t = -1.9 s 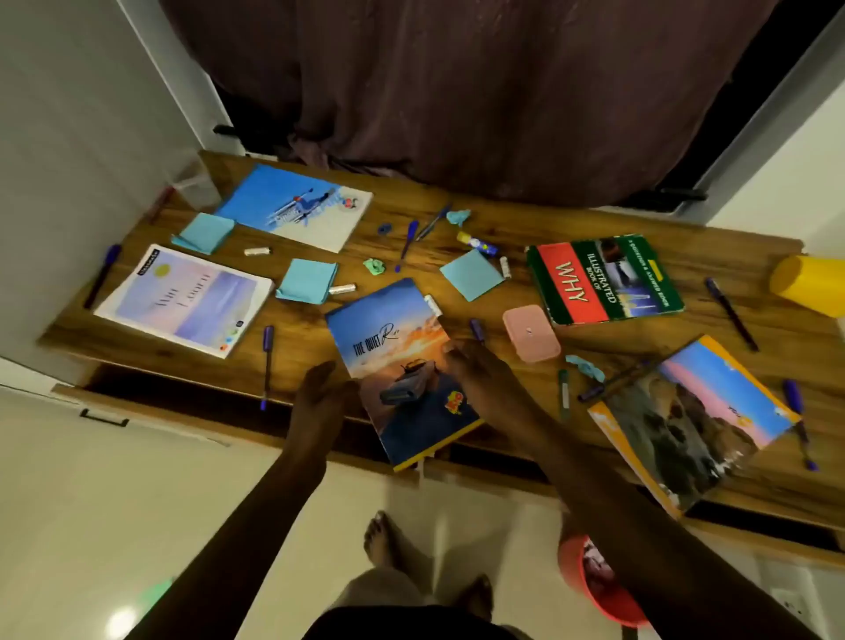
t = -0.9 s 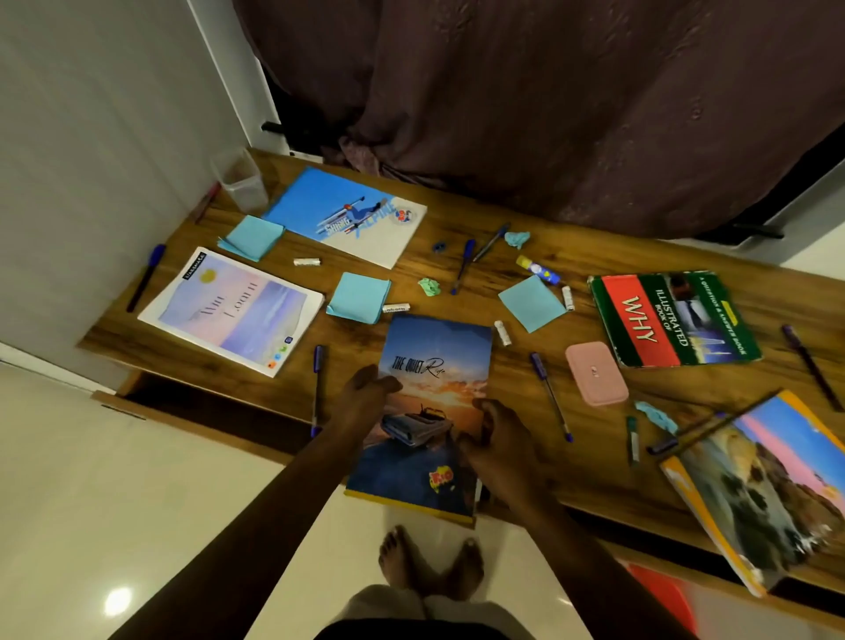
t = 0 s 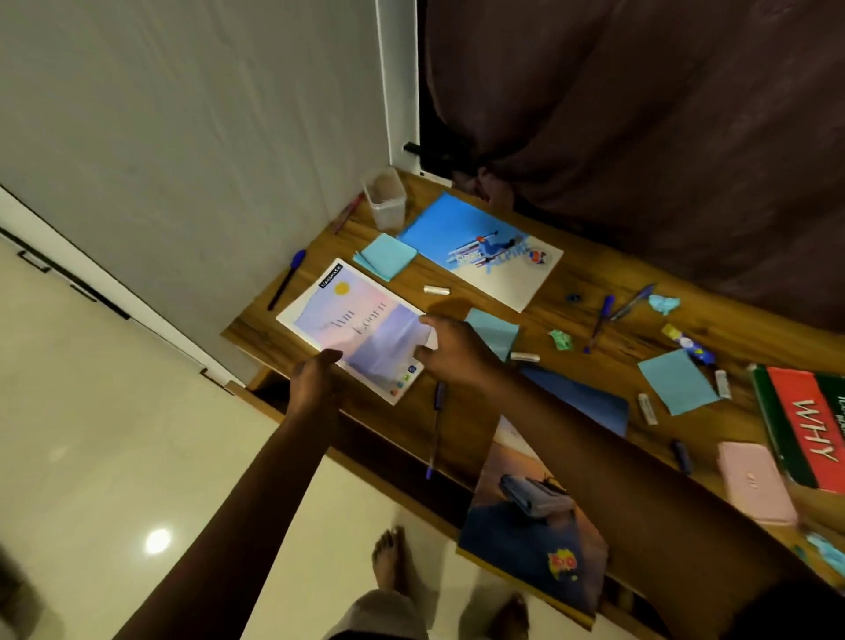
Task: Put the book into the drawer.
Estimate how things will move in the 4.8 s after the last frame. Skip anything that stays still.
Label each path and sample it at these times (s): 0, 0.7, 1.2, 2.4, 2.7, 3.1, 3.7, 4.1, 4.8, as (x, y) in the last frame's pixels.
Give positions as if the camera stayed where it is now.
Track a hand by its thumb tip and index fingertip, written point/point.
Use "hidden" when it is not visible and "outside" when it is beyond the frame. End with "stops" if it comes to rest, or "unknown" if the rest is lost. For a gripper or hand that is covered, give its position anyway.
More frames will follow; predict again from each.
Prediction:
pastel Win Learn notebook: (359, 327) (360, 318) (508, 429) (542, 482) stops
blue and white Alpine skiing notebook: (482, 251) (482, 251) (482, 251) (482, 251) (482, 251) (473, 246) (498, 248) (495, 232) (553, 286)
left hand: (340, 350)/(331, 352) (341, 352)/(329, 326) (459, 455)/(471, 416) (502, 373)/(485, 345) (495, 288)/(487, 281) (497, 267)/(495, 267) (499, 265)/(496, 267) (502, 257)/(500, 258) (504, 333)/(503, 307)
right hand: (415, 348)/(423, 319) (414, 326)/(419, 311) (551, 442)/(565, 423) (564, 389)/(582, 355) (533, 289)/(545, 260) (521, 254)/(541, 224) (553, 245)/(556, 248) (552, 221)/(549, 223) (626, 331)/(644, 300)

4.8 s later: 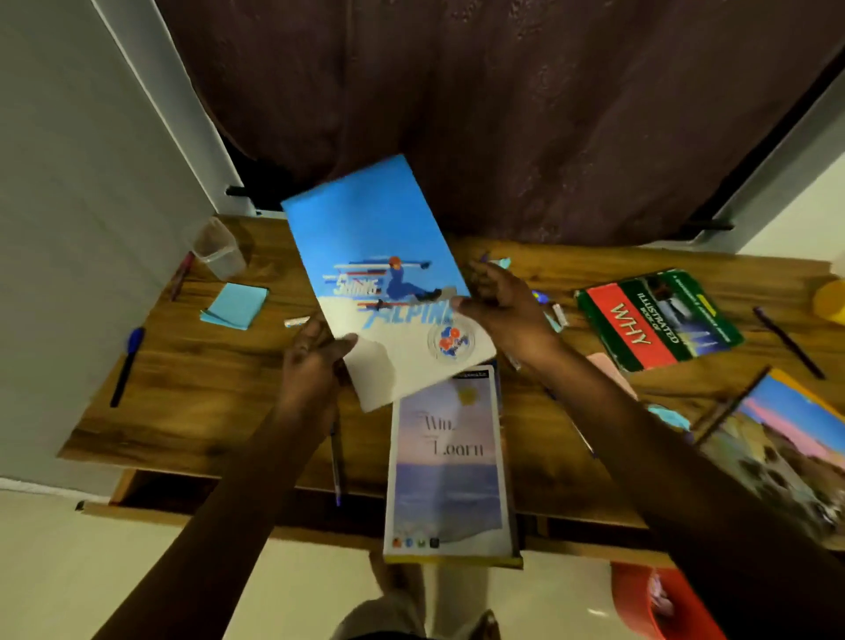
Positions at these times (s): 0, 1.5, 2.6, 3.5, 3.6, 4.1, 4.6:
blue and white Alpine skiing notebook: (387, 282) (453, 457) (470, 468) stops
wooden drawer: (647, 552) (647, 552) outside outside outside outside outside
left hand: (356, 340)/(350, 316) (435, 489)/(427, 446) (663, 571)/(643, 541) outside outside outside (592, 628)/(599, 638)
right hand: (454, 301)/(458, 270) (508, 473)/(517, 448) (833, 615)/(829, 579) outside outside outside outside

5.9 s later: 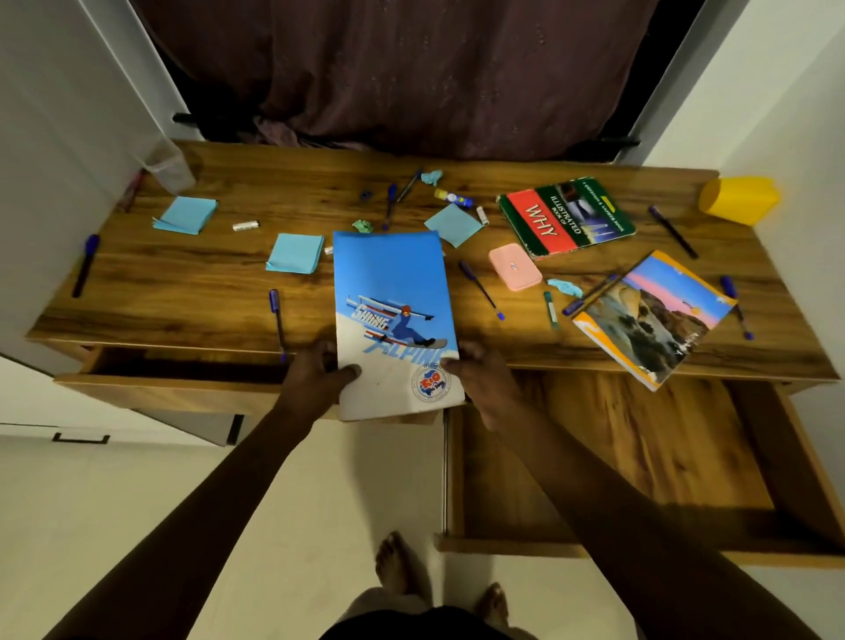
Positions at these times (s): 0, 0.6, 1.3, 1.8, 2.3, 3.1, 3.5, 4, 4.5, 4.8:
blue and white Alpine skiing notebook: (395, 325) (553, 481) (561, 443) (536, 424) (534, 427) stops
orange notebook with landscape cover: (655, 318) (655, 318) (655, 318) (655, 318) (655, 318) (655, 315) (679, 323) (682, 331) (689, 324) (689, 324)
green and red Book of Why: (565, 216) (565, 216) (565, 216) (565, 216) (565, 216) (565, 216) (565, 216) (565, 216) (570, 216) (552, 228)
left hand: (356, 369)/(346, 354) (514, 539)/(492, 514) (532, 476)/(517, 461) (516, 458)/(504, 433) (527, 451)/(506, 429) (608, 345)/(590, 332) (649, 348)/(646, 347) (659, 352)/(645, 355) (591, 228)/(571, 218) (559, 213)/(533, 198)
right hand: (440, 364)/(440, 352) (620, 539)/(608, 521) (603, 483)/(601, 485) (577, 457)/(582, 449) (571, 457)/(583, 452) (658, 373)/(650, 374) (745, 384)/(739, 380) (755, 362)/(759, 370) (628, 257)/(630, 256) (589, 237)/(595, 238)

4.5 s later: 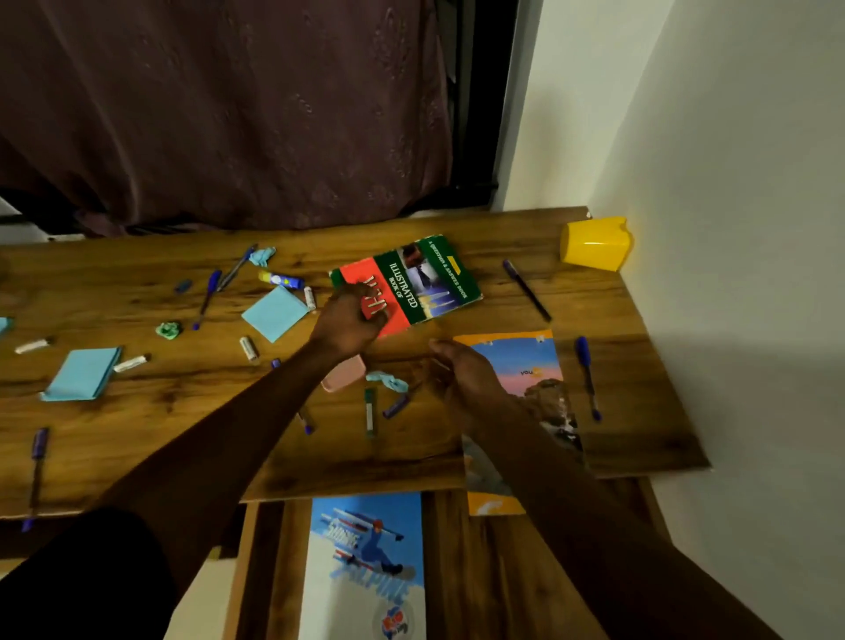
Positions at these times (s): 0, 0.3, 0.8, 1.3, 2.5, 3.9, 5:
orange notebook with landscape cover: (524, 416) (524, 416) (524, 416) (524, 416) (524, 416) outside (557, 626)
green and red Book of Why: (408, 284) (411, 290) (408, 284) (430, 246) (512, 413) (533, 572) (538, 551)
left hand: (392, 314)/(378, 300) (383, 287)/(364, 269) (383, 273)/(369, 255) (395, 234)/(384, 222) (482, 459)/(474, 429) outside/(482, 597) (492, 606)/(483, 569)
right hand: (430, 347)/(430, 347) (398, 321)/(401, 323) (400, 308)/(401, 312) (429, 307)/(435, 318) (569, 438)/(557, 420) (611, 616)/(595, 571) (585, 572)/(580, 556)

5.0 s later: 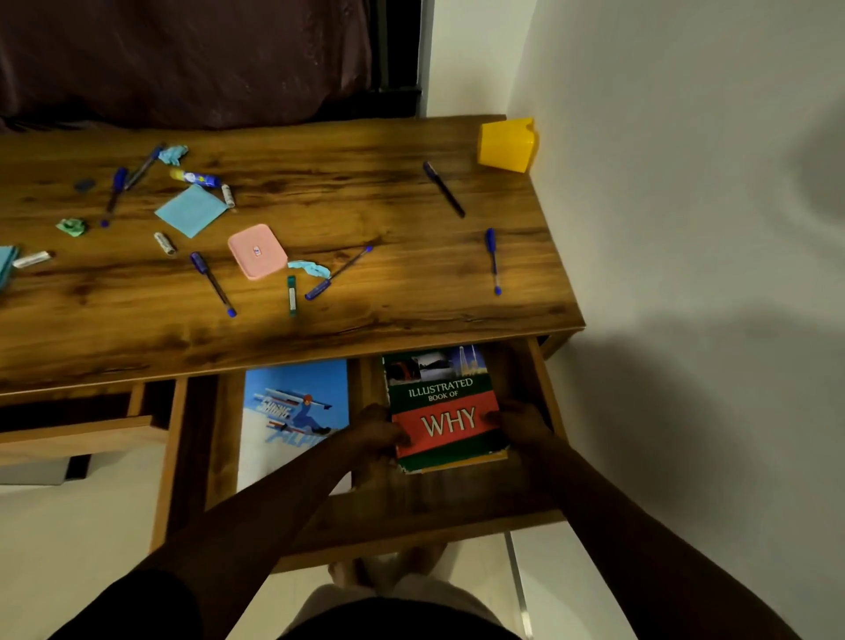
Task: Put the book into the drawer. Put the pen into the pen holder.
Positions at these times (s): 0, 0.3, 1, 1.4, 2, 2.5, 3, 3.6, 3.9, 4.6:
wooden drawer: (389, 544) (389, 544) (389, 544) (371, 555) (366, 542) (361, 468) (359, 399) (376, 362) (369, 366) (365, 367)
left hand: (407, 447)/(403, 426) (412, 445)/(389, 397) (393, 446)/(383, 417) (342, 557)/(346, 530) (327, 557)/(334, 536) (320, 470)/(328, 459) (317, 399)/(330, 369) (311, 368)/(329, 339) (321, 376)/(334, 341) (316, 262)/(312, 245)
right hand: (485, 418)/(483, 410) (485, 419)/(483, 409) (470, 436)/(471, 410) (403, 540)/(395, 512) (399, 535)/(382, 518) (385, 459)/(375, 451) (393, 395)/(377, 378) (386, 345)/(376, 325) (384, 356)/(378, 328) (349, 254)/(350, 256)

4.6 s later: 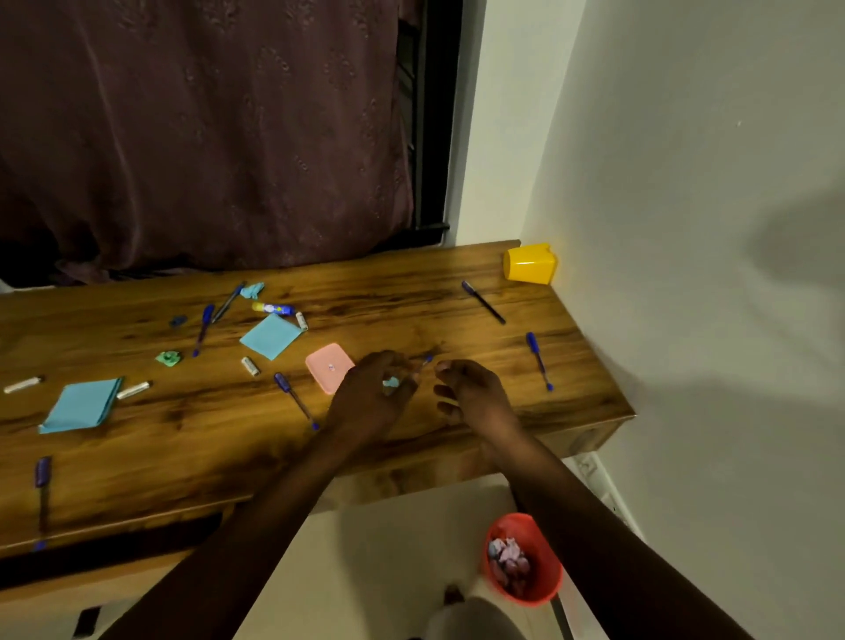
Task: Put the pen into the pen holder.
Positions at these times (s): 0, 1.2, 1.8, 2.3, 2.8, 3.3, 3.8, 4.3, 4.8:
yellow pen holder: (531, 264) (535, 249) (521, 246) (440, 261) (418, 287) stops
black pen with bluish cap: (483, 302) (483, 302) (483, 302) (483, 302) (483, 302) (483, 302) (480, 295) (458, 255) (424, 258)
blue capped ballpoint pen: (417, 368) (417, 368) (417, 368) (417, 368) (417, 368) (417, 368) (416, 361) (424, 279) (407, 261)
left hand: (417, 374)/(407, 360) (532, 244)/(520, 234) (510, 260)/(504, 236) (429, 290)/(414, 272) (412, 320)/(395, 302) (423, 351)/(413, 351) (429, 354)/(419, 356) (419, 278)/(405, 273) (396, 284)/(390, 274)
right hand: (441, 365)/(437, 366) (533, 261)/(532, 266) (521, 251)/(523, 247) (439, 286)/(454, 260) (423, 318)/(434, 292) (482, 302)/(487, 288) (485, 298)/(481, 297) (456, 258)/(460, 252) (422, 265)/(424, 259)

